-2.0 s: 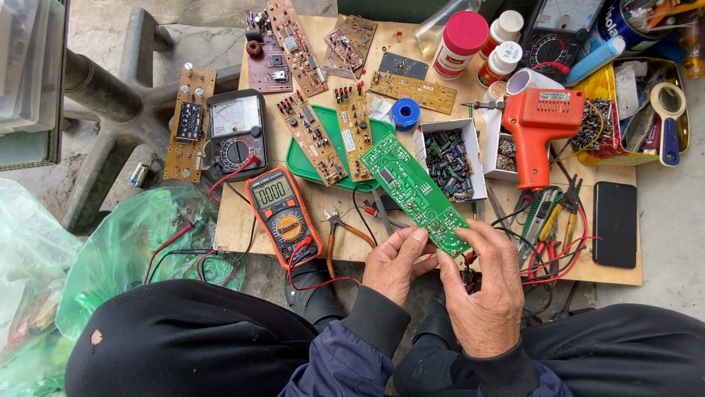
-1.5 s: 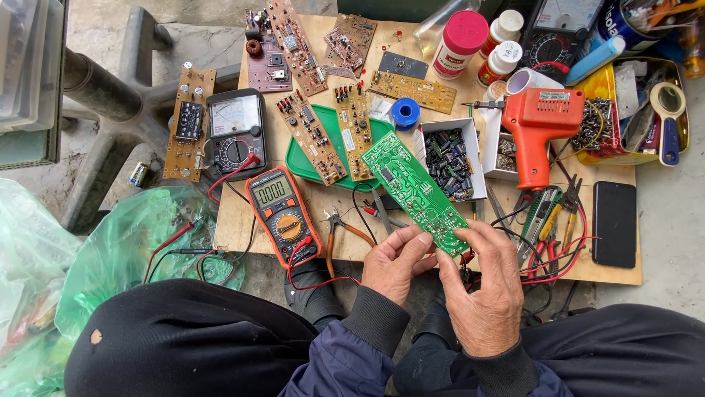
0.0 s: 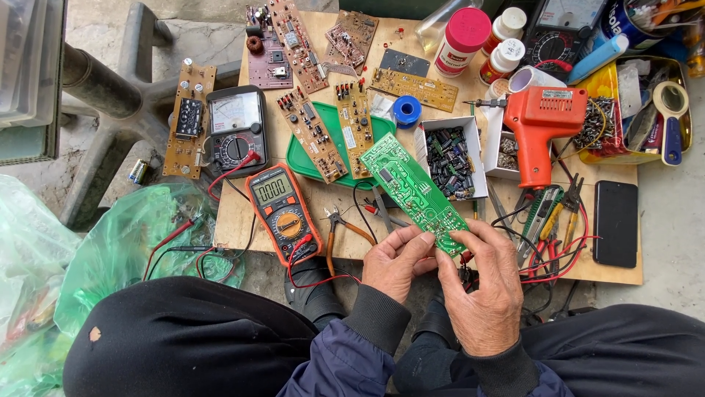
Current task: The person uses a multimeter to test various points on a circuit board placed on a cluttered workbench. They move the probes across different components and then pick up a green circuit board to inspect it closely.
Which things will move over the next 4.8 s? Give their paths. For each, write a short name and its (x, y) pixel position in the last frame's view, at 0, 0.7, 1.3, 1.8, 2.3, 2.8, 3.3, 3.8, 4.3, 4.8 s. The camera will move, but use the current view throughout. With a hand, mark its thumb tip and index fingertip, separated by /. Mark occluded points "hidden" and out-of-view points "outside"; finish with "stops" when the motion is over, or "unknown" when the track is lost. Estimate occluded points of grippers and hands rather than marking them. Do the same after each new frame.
long green and tan circuit board: (415, 194) (415, 195) (414, 195) (416, 195) (417, 190) (417, 189) (420, 191) (419, 198) (415, 199) (436, 192)
left hand: (424, 241)/(424, 231) (419, 238)/(423, 230) (423, 241)/(423, 232) (422, 240)/(422, 233) (425, 237)/(432, 224) (425, 241)/(424, 219) (423, 241)/(423, 222) (424, 240)/(422, 220) (423, 236)/(425, 224) (425, 234)/(429, 214)
right hand: (440, 260)/(456, 233) (441, 261)/(454, 235) (441, 261)/(455, 234) (441, 261)/(450, 237) (456, 251)/(457, 232) (470, 248)/(461, 230) (474, 246)/(462, 230) (477, 246)/(465, 232) (472, 249)/(461, 234) (463, 248)/(459, 235)

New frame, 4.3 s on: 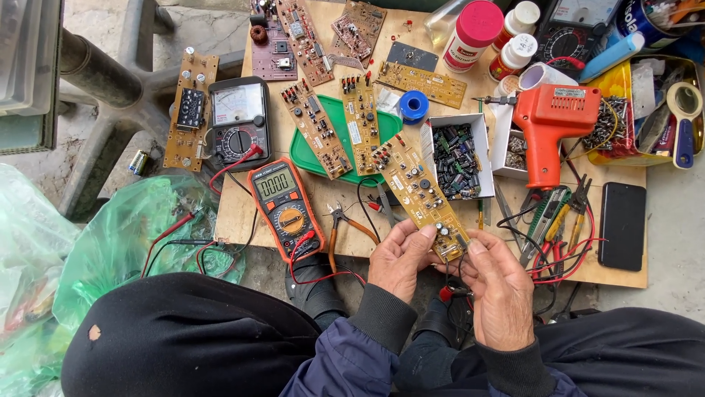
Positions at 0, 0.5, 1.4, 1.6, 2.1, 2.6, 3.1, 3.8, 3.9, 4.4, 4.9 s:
long green and tan circuit board: (420, 196) (441, 189) (456, 190) (464, 192) (461, 192) (459, 196) (461, 195) (457, 198) (458, 198) (456, 197) (427, 182)
left hand: (428, 235)/(429, 221) (430, 232)/(434, 212) (439, 228)/(440, 204) (443, 233)/(443, 204) (439, 229)/(440, 204) (438, 230)/(440, 206) (441, 227)/(438, 207) (440, 227)/(436, 208) (440, 227)/(436, 209) (438, 226)/(434, 207) (430, 221)/(426, 200)
right hand: (477, 248)/(466, 233) (469, 248)/(463, 234) (476, 241)/(472, 236) (472, 244)/(470, 250) (473, 243)/(465, 249) (471, 244)/(467, 251) (471, 246)/(467, 251) (468, 245)/(466, 249) (467, 245)/(466, 249) (468, 243)/(467, 246) (461, 233)/(448, 227)

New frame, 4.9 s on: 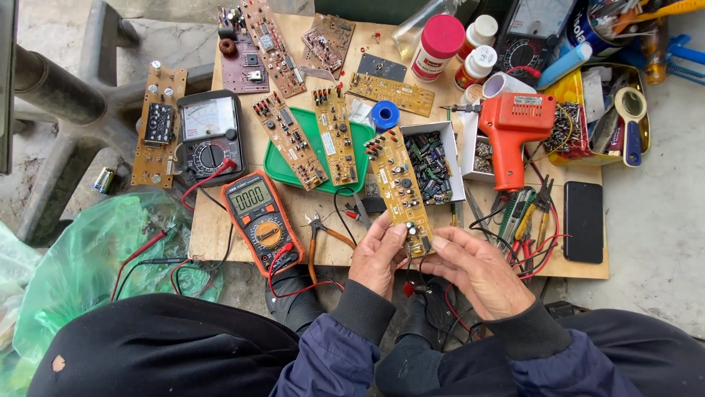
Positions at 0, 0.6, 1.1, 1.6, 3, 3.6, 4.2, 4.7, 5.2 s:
long green and tan circuit board: (400, 191) (401, 191) (404, 186) (412, 180) (387, 194) stops
left hand: (405, 228)/(400, 207) (402, 231)/(403, 213) (397, 231)/(395, 211) (409, 249)/(411, 232) (395, 243)/(395, 236) (397, 244)/(396, 235) (398, 244)/(395, 235) (392, 240)/(394, 237) (393, 241)/(395, 236)
right hand: (435, 239)/(422, 233) (445, 241)/(417, 235) (439, 249)/(420, 229) (431, 253)/(431, 229) (407, 257)/(433, 219) (408, 257)/(434, 218) (409, 258)/(431, 220) stops

